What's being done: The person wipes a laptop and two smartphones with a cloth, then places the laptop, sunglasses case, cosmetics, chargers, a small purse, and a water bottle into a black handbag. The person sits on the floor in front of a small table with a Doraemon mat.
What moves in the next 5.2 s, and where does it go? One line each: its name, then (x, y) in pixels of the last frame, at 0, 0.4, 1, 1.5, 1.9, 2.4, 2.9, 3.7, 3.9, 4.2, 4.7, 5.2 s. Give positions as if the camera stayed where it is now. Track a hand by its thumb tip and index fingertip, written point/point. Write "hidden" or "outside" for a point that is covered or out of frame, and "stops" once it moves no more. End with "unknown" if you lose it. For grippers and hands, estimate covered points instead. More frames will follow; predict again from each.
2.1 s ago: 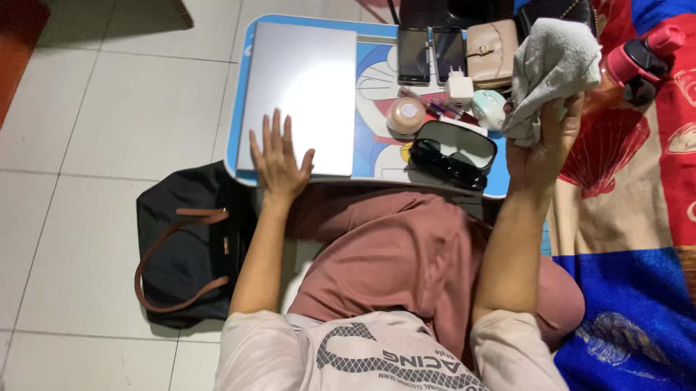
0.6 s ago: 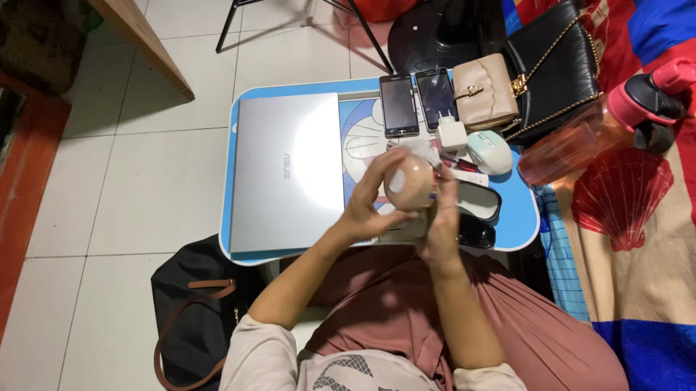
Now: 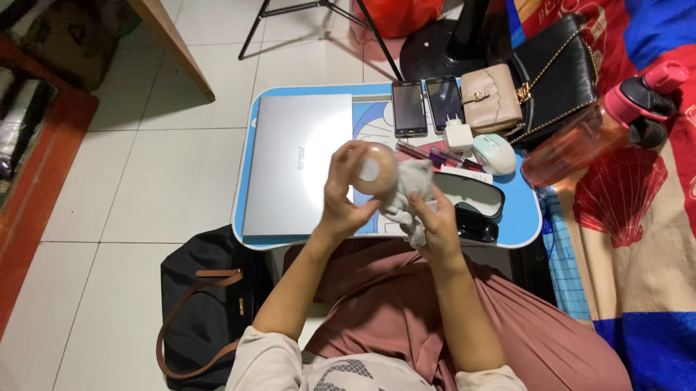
white cleaning cloth: (411, 193) (399, 181) (498, 168) (505, 179) (504, 176) (445, 181) (470, 177) (535, 201) (530, 197) (511, 182) (479, 169) (459, 183)
round beige cosmetic jar: (373, 169) (381, 193) (375, 143) (373, 132) stops
purple-capped lip gloss: (419, 152) (419, 152) (419, 152) (419, 152) (419, 159) (453, 167) (399, 166) (382, 162) stops
dark red lip gloss: (459, 161) (459, 161) (459, 161) (459, 161) (459, 161) (459, 161) (459, 161) (459, 161) (454, 157) (468, 141) (460, 180) (428, 193)
left hand: (387, 198)/(367, 144) (398, 219)/(382, 160) (379, 167)/(366, 124) (388, 161)/(391, 133) (398, 160)/(401, 155) (424, 188)/(432, 166) (379, 181)/(386, 165) (427, 164)/(435, 149) (425, 162)/(426, 153) (434, 164)/(438, 145) (425, 207)/(428, 187) (400, 213)/(404, 193)
right hand: (413, 192)/(408, 181) (396, 200)/(401, 182) (499, 189)/(505, 178) (505, 201)/(517, 187) (512, 201)/(520, 186) (458, 190)/(462, 172) (460, 187)/(478, 180) (519, 213)/(555, 206) (517, 211)/(551, 204) (516, 207)/(517, 192) (463, 188)/(494, 173) (448, 186)/(464, 182)

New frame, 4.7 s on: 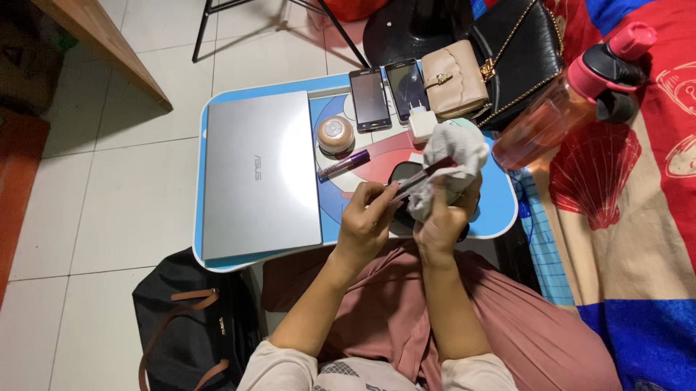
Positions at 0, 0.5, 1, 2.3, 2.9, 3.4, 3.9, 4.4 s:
white cleaning cloth: (454, 157) (433, 174) (465, 179) (555, 191) (559, 186) (553, 184) (493, 156) (465, 151)
dark red lip gloss: (422, 177) (390, 197) (355, 177) (356, 164) stops
open black case with sunglasses: (406, 190) (406, 190) (406, 190) (383, 199) stops
white cosmetic tube: (434, 165) (434, 165) (434, 165) (434, 165) (434, 165) (452, 173) (467, 149) (440, 134)
left hand: (398, 204)/(397, 184) (373, 213)/(374, 193) (339, 188)/(337, 175) (348, 231)/(345, 204) (371, 222)/(356, 177) (431, 177)/(442, 154) (441, 172)/(446, 135) (400, 156)/(407, 126)
right hand: (438, 179)/(469, 159) (421, 179)/(438, 173) (453, 183)/(480, 181) (563, 205)/(559, 198) (566, 204)/(572, 191) (560, 199)/(561, 187) (514, 170)/(495, 151) (462, 164)/(471, 145)

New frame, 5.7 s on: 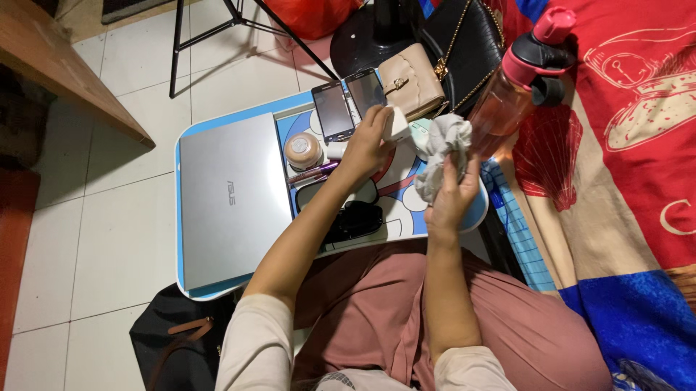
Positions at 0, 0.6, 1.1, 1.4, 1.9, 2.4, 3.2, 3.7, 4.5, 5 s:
white cleaning cloth: (444, 149) (399, 165) (485, 151) (507, 154) (507, 153) (498, 153) (491, 152) (423, 161) (372, 194) (398, 187)
white charger plug: (396, 124) (399, 144) (402, 159) (402, 160) stops
mint and white computer mouse: (421, 134) (421, 134) (421, 134) (438, 143) (436, 152) (431, 159) stops
smartphone with gold back: (333, 111) (333, 111) (333, 111) (333, 111) (333, 111) (331, 103) (333, 102) (357, 144) (355, 161) (343, 159)
left hand: (395, 145)/(394, 108) (376, 166)/(383, 119) (394, 175)/(402, 141) (436, 172)/(440, 124) (427, 172)/(445, 141) (365, 120)/(321, 97) (356, 119)/(329, 106) (339, 139)/(364, 135) (357, 174)/(340, 129) (347, 177)/(351, 164)
right hand: (447, 156)/(455, 146) (409, 179)/(410, 162) (482, 164)/(495, 150) (509, 167)/(520, 155) (509, 170)/(521, 155) (502, 168)/(511, 155) (494, 169)/(504, 155) (427, 184)/(451, 155) (347, 227)/(378, 193) (372, 201)/(400, 184)

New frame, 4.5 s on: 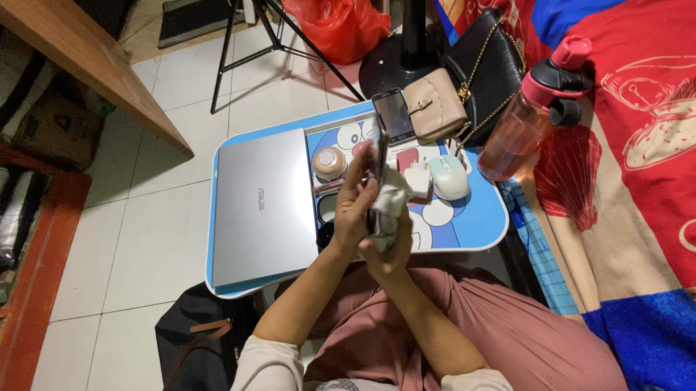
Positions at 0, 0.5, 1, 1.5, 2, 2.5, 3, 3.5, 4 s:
white cleaning cloth: (390, 203) (416, 198) (389, 188) (460, 173) (478, 176) (496, 176) (499, 176) (498, 178) (414, 186)
smartphone with gold back: (376, 168) (366, 169) (391, 162) (353, 111) (356, 124) stops
black smartphone: (394, 115) (394, 115) (394, 115) (394, 115) (394, 115) (403, 99) (393, 101) (399, 105) (434, 139)
left hand: (378, 183)/(363, 141) (368, 187)/(372, 176) (365, 189)/(382, 182) (336, 99)/(343, 105) (338, 125)/(332, 119) (405, 123)/(390, 103) (408, 125)/(390, 111) (408, 126)/(375, 106) (377, 150)/(401, 151)
right hand: (366, 234)/(397, 203) (391, 210)/(418, 195) (391, 204)/(399, 187) (459, 184)/(472, 167) (483, 186)/(496, 170) (502, 191)/(506, 176) (505, 190)/(507, 175) (507, 193)/(508, 175) (412, 198)/(429, 175)

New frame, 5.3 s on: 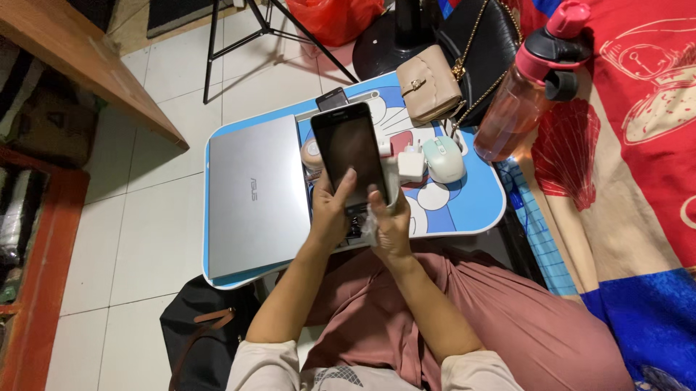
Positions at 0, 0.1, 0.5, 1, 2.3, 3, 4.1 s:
white cleaning cloth: (375, 223) (388, 201) (365, 184) (410, 176) (415, 182) (373, 225) (360, 191)
black smartphone: (350, 155) (344, 157) (366, 157) (376, 206) (375, 212) (319, 164) (340, 150)
left hand: (354, 173)/(350, 151) (345, 172)/(343, 153) (343, 198)/(363, 187) (364, 220)/(374, 196) (371, 212)/(376, 198) (316, 168)/(314, 160) (319, 177)/(335, 156)
right hand: (376, 196)/(378, 186) (375, 195)/(385, 177) (368, 199)/(372, 180) (399, 194)/(414, 170) (399, 179)/(397, 165) (347, 215)/(344, 194) (358, 202)/(369, 196)

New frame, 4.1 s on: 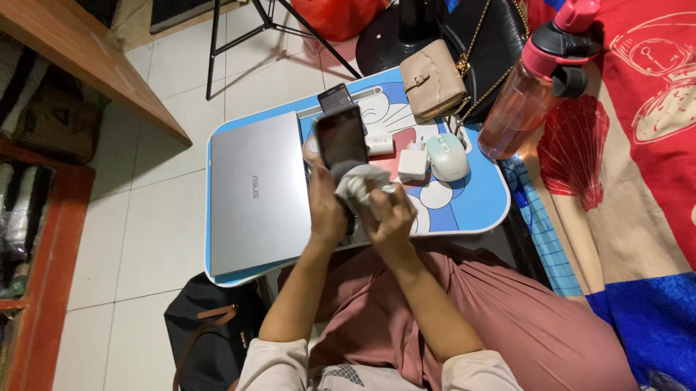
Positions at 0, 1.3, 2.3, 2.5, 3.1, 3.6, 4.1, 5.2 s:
white cleaning cloth: (364, 187) (411, 167) (449, 167) (450, 166) (450, 167) (477, 170) (472, 171) (488, 174)
smartphone with gold back: (336, 100) (336, 100) (336, 100) (336, 100) (336, 100) (336, 100) (337, 114) (340, 117)
black smartphone: (343, 147) (382, 193) (376, 105) (374, 106) (378, 102) stops
left hand: (323, 173)/(339, 151) (370, 199)/(378, 175) (359, 97)/(373, 98) (363, 99)/(369, 98) (369, 108)/(365, 94) (403, 105)/(381, 86) (389, 114)/(365, 90) (424, 90)/(397, 59)
right hand: (362, 199)/(373, 192) (397, 179)/(404, 173) (448, 174)/(460, 156) (451, 173)/(460, 158) (453, 175)/(464, 159) (483, 176)/(484, 164) (480, 174)/(479, 164) (501, 176)/(499, 164)

